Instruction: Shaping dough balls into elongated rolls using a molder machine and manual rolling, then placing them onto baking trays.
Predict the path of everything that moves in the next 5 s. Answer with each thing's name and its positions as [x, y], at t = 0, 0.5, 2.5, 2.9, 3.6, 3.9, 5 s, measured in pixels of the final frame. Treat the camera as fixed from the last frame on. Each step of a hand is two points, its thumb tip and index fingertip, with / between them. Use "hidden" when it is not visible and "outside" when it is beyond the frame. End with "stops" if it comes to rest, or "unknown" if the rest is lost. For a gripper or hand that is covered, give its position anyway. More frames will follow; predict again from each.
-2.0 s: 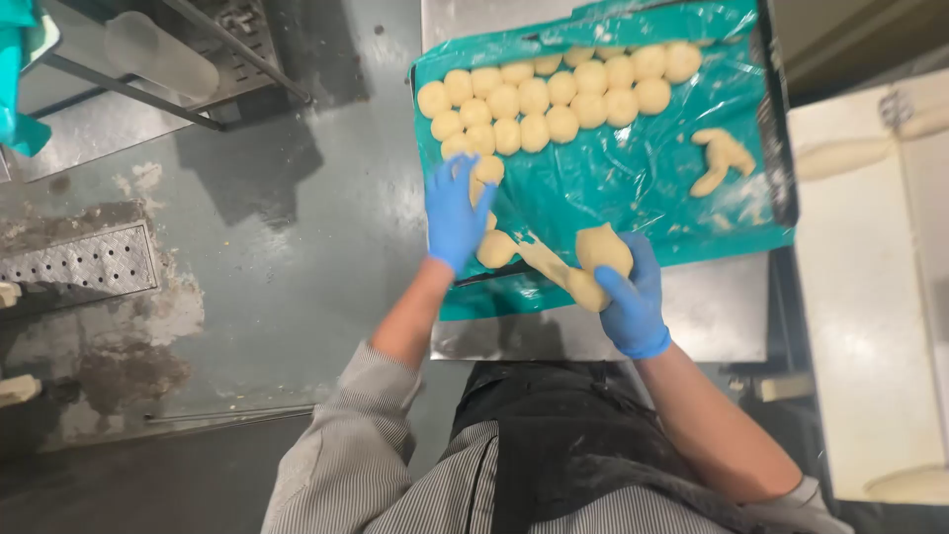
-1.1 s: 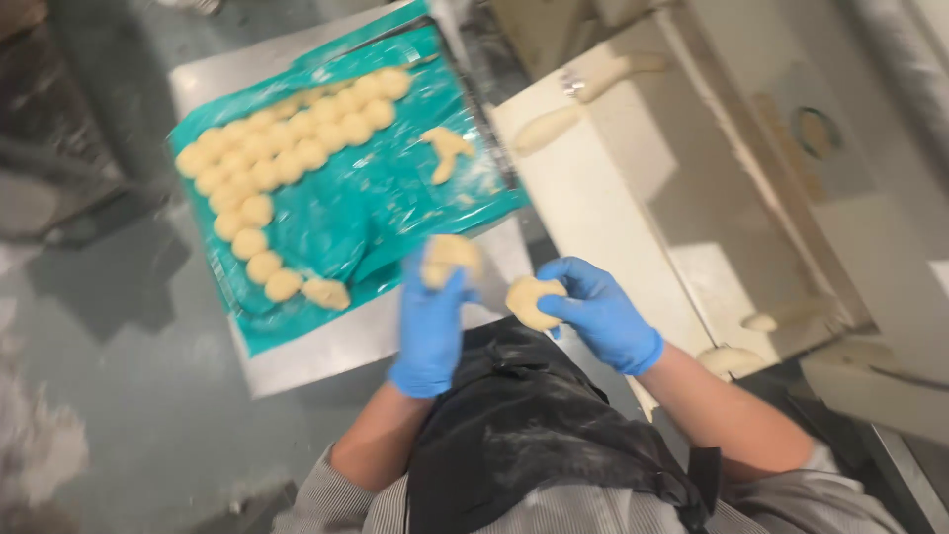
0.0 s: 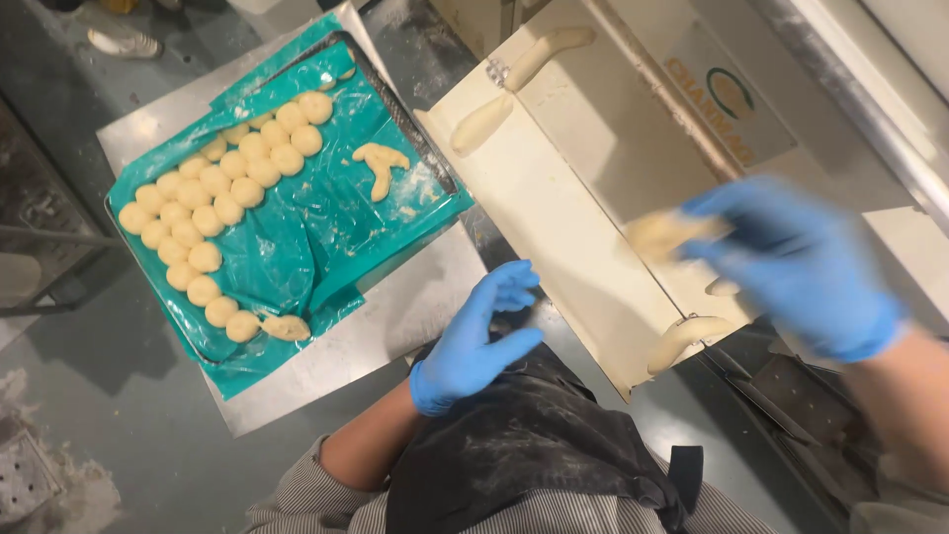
dough ball: [242, 326] [242, 326] [164, 361] [132, 369] hidden hidden hidden
dough ball: [221, 310] [221, 310] [221, 310] [221, 310] [202, 296] [204, 342] [684, 145]
dough ball: [181, 276] [181, 276] [181, 276] [181, 276] [180, 261] [217, 248] [385, 380]
dough ball: [205, 258] [205, 258] [205, 258] [205, 258] [205, 258] [199, 247] [339, 409]
left hand: [536, 339]/[525, 268] [384, 344]/[381, 309] [166, 372]/[152, 379] [150, 386]/[129, 392] [132, 249]/[139, 234] [184, 228]/[192, 219] [357, 397]/[381, 383]
right hand: [678, 285]/[660, 246] [491, 184]/[480, 167] unknown

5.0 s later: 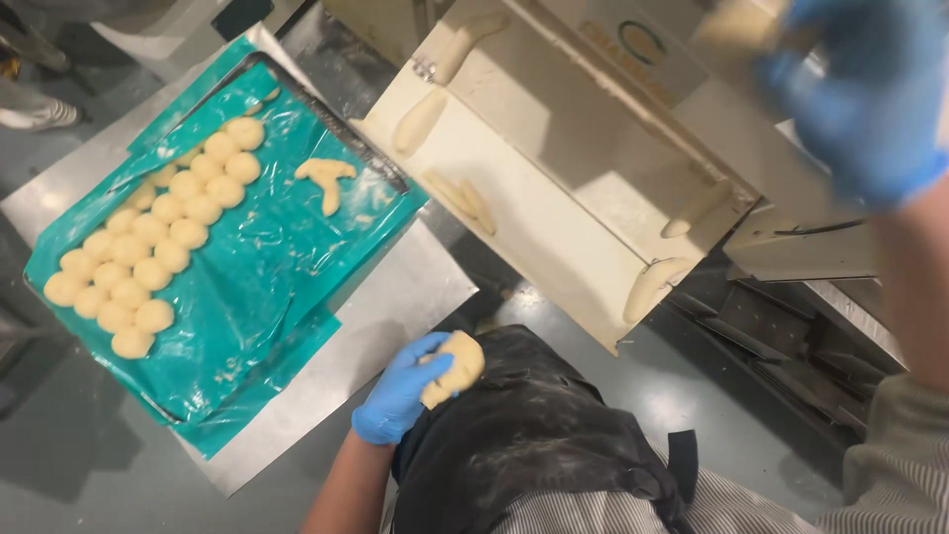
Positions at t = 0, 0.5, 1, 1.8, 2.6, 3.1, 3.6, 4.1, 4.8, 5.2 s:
dough ball: [461, 357] [499, 297] [616, 35] hidden hidden hidden hidden hidden hidden hidden
dough ball: [437, 390] [490, 340] [450, 348] [535, 272] hidden hidden hidden hidden hidden hidden
elongated dough roll: hidden hidden hidden [488, 213] [488, 213] [460, 185] hidden hidden [438, 311] [661, 392]
left hand: [455, 372]/[467, 355] [472, 293]/[497, 279] [452, 339]/[457, 314] [522, 284]/[521, 254] [386, 339]/[404, 325] [347, 367]/[357, 351] [362, 288]/[345, 262] [361, 292]/[328, 265] [441, 314]/[437, 303] [623, 398]/[642, 356]
right hand: [773, 74]/[774, 71] [547, 286]/[518, 231] [618, 154]/[599, 111] [547, 305]/[528, 248] [509, 135]/[510, 118] [455, 206]/[466, 199] [338, 271]/[328, 252] [346, 275]/[349, 231] [520, 334]/[524, 313] [669, 412]/[668, 394]

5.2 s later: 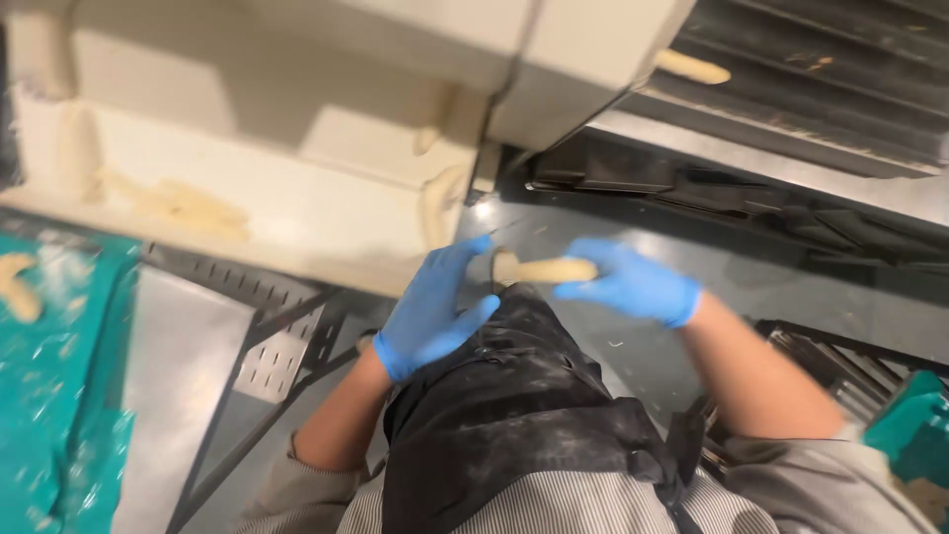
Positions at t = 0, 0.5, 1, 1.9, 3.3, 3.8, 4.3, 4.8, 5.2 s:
elongated dough roll: [549, 270] [709, 17] [617, 121] stops
elongated dough roll: hidden hidden hidden [216, 209] [210, 367] [191, 357] [455, 362] [633, 38] [622, 77]
left hand: [491, 309]/[490, 254] [575, 292]/[563, 240] [565, 281]/[544, 240] [347, 412]/[316, 380] [216, 375]/[160, 369] [200, 376]/[187, 373] [422, 401]/[416, 348] [490, 385]/[471, 320] [482, 380]/[466, 323]
right hand: [563, 287]/[563, 265] [715, 36]/[708, 34] [654, 72]/[656, 66] [289, 202]/[293, 198] [179, 362]/[143, 327] [272, 290]/[266, 279] [480, 378]/[483, 350] [658, 57]/[654, 55] [648, 89]/[650, 72]

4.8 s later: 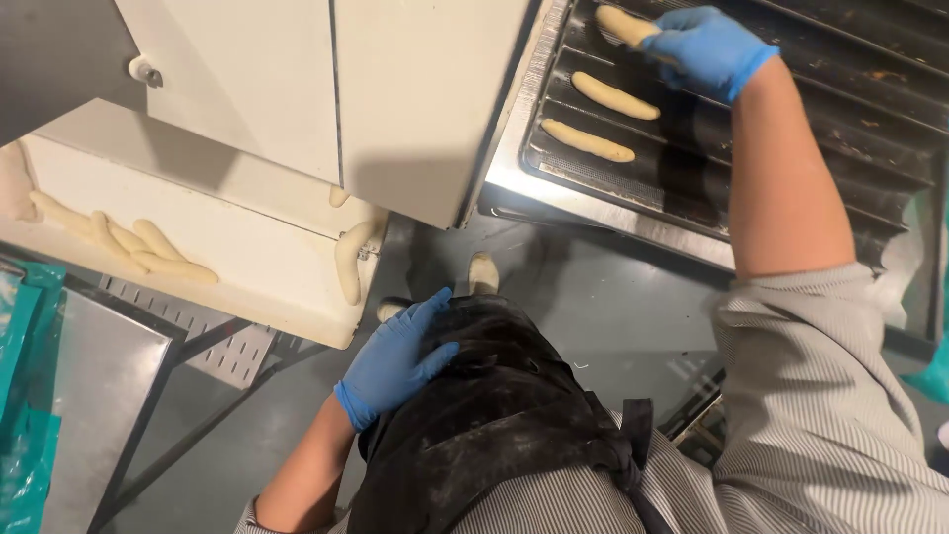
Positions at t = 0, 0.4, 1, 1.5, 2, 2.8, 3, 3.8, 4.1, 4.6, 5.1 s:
elongated dough roll: [627, 27] [616, 63] [587, 59] hidden hidden hidden hidden hidden hidden hidden [593, 112]
elongated dough roll: [175, 267] [175, 267] [175, 267] [154, 241] [138, 223] [52, 432] [65, 436] [112, 447] [94, 420] [133, 429] [466, 374]
left hand: [454, 348]/[443, 286] [448, 343]/[439, 289] [440, 343]/[433, 296] [357, 387]/[332, 348] [183, 478]/[159, 441] [82, 414]/[63, 404] [142, 384]/[101, 368] [208, 451]/[145, 429] [152, 411]/[93, 392] [161, 425]/[145, 414] [306, 459]/[295, 390]
right hand: [648, 46]/[646, 45] [641, 80]/[645, 64] [598, 81]/[600, 80] [503, 176]/[482, 157] [199, 237]/[194, 218] [114, 375]/[98, 365] [89, 401]/[58, 384] [191, 433]/[139, 403] [103, 389]/[67, 357] [194, 381]/[187, 360] [456, 388]/[473, 355]

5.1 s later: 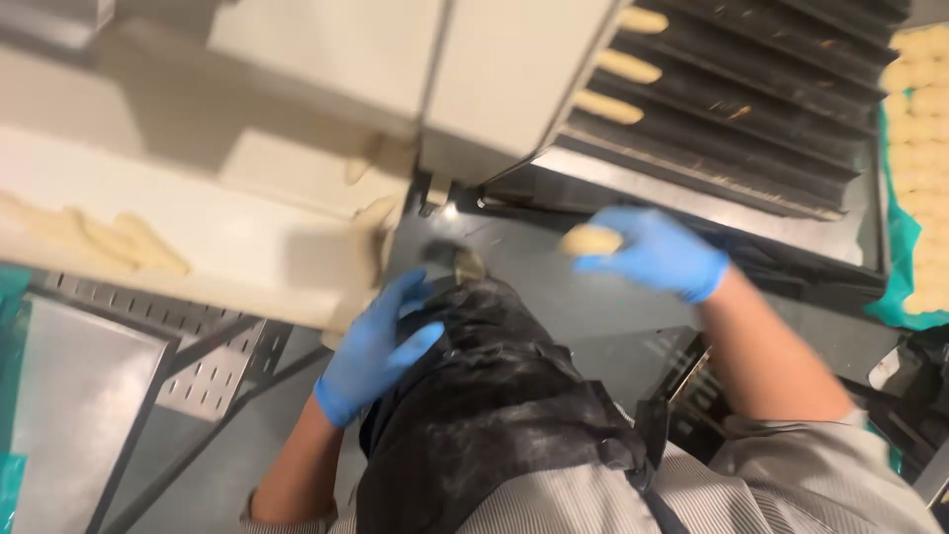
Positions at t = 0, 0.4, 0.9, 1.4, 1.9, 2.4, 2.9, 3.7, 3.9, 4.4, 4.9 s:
elongated dough roll: [641, 19] [641, 19] [667, 48] [647, 91] [645, 96] [670, 74] stops
elongated dough roll: [592, 240] [705, 5] [690, 23] stops
elongated dough roll: [153, 245] [153, 245] [153, 245] [153, 245] [153, 245] [153, 245] [235, 142] [78, 444] [90, 451] [120, 467] [215, 453]
left hand: [438, 336]/[418, 276] [518, 310]/[500, 261] [530, 294]/[506, 260] [547, 296]/[523, 258] [538, 306]/[515, 267] [455, 335]/[443, 305] [362, 452]/[339, 427] [121, 411]/[115, 402] [176, 405]/[140, 390] [206, 411]/[145, 403] [201, 429]/[135, 418]
right hand: [577, 260]/[581, 241] [727, 15]/[722, 26] [696, 71]/[704, 62] [668, 95]/[679, 92] [679, 99]/[681, 89] [609, 259]/[596, 261] [248, 140]/[247, 124] [138, 360]/[134, 357] [142, 416]/[99, 399] [172, 403]/[130, 354] [166, 408]/[112, 376]

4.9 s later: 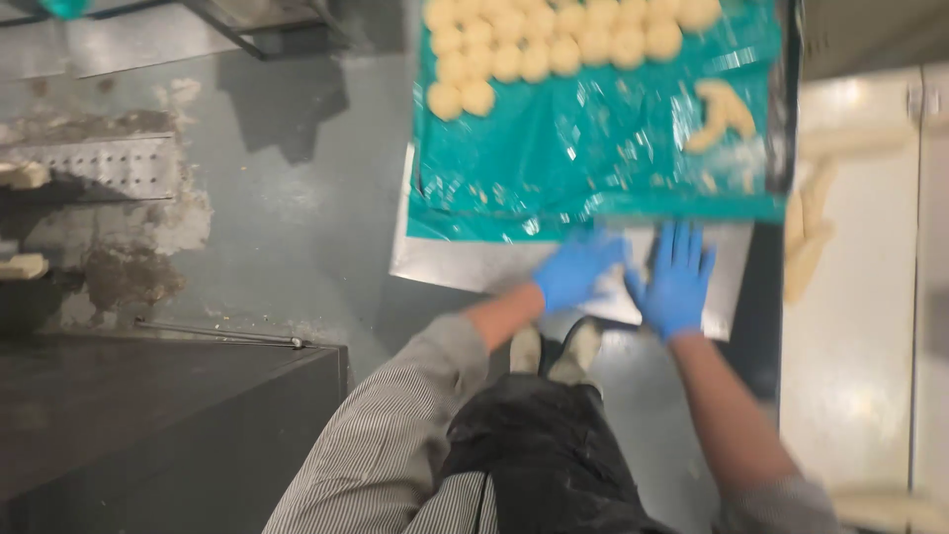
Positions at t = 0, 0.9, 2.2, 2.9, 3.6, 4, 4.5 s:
elongated dough roll: [676, 383] outside outside hidden hidden hidden hidden
elongated dough roll: hidden hidden hidden hidden [769, 221] [766, 270] [541, 215]
left hand: [611, 301]/[625, 250] outside outside outside [561, 394]/[554, 356] [550, 336]/[545, 302] [549, 280]/[552, 257]
right hand: [631, 270]/[670, 231] outside outside outside/[834, 523] [771, 269]/[747, 248] [776, 292]/[774, 277] [583, 208]/[588, 203]

